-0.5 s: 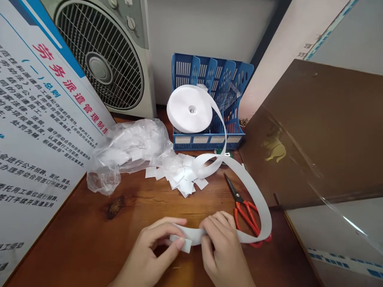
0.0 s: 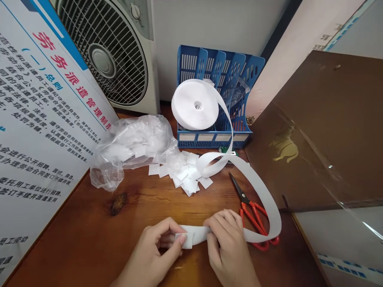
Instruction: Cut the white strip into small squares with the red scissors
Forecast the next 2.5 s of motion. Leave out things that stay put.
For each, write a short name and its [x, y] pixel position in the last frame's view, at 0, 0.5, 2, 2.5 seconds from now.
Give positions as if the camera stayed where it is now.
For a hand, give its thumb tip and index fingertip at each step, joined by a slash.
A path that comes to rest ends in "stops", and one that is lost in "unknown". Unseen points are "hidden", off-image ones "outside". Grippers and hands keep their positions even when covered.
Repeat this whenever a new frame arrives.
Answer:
long white strip: [274, 219] [276, 226] [274, 217] [262, 199]
left hand: [188, 234]/[186, 243] [189, 233]/[187, 212] [193, 241]/[196, 260] [187, 232]/[190, 250]
right hand: [216, 229]/[207, 235] [198, 231]/[189, 229] [199, 235]/[193, 246] [263, 230]/[262, 220]

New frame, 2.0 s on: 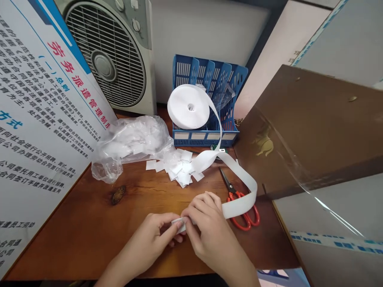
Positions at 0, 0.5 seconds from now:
long white strip: [250, 198] [243, 185]
small white square: [180, 226] [175, 218]
left hand: [185, 221]/[188, 238] [180, 214]/[183, 231]
right hand: [190, 216]/[185, 224] [246, 214]/[246, 206]

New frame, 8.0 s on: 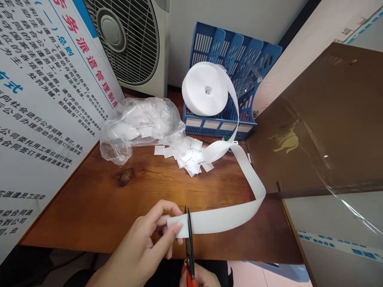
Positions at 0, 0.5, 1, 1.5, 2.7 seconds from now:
red-handled scissors: hidden hidden [218, 230] [206, 220] [206, 183]
small white square: [178, 227] [177, 228] [182, 232] [178, 224] [177, 213]
left hand: [180, 224]/[180, 219] [180, 222]/[180, 220] [183, 226]/[183, 226] [173, 209]/[172, 218] [177, 208]/[178, 214]

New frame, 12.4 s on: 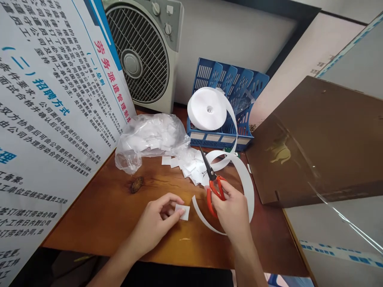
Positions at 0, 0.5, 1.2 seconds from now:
red-handled scissors: [214, 182] [204, 200] [207, 213]
long white strip: [249, 191] [249, 191] [248, 207]
small white square: [182, 212] [183, 213] [195, 233]
small white square: [206, 208] [213, 193] [213, 193]
left hand: [185, 208]/[182, 208] [184, 211]/[185, 209] [199, 230]/[192, 221]
right hand: [209, 187]/[209, 188] [200, 207]/[202, 210] [205, 225]/[205, 227]

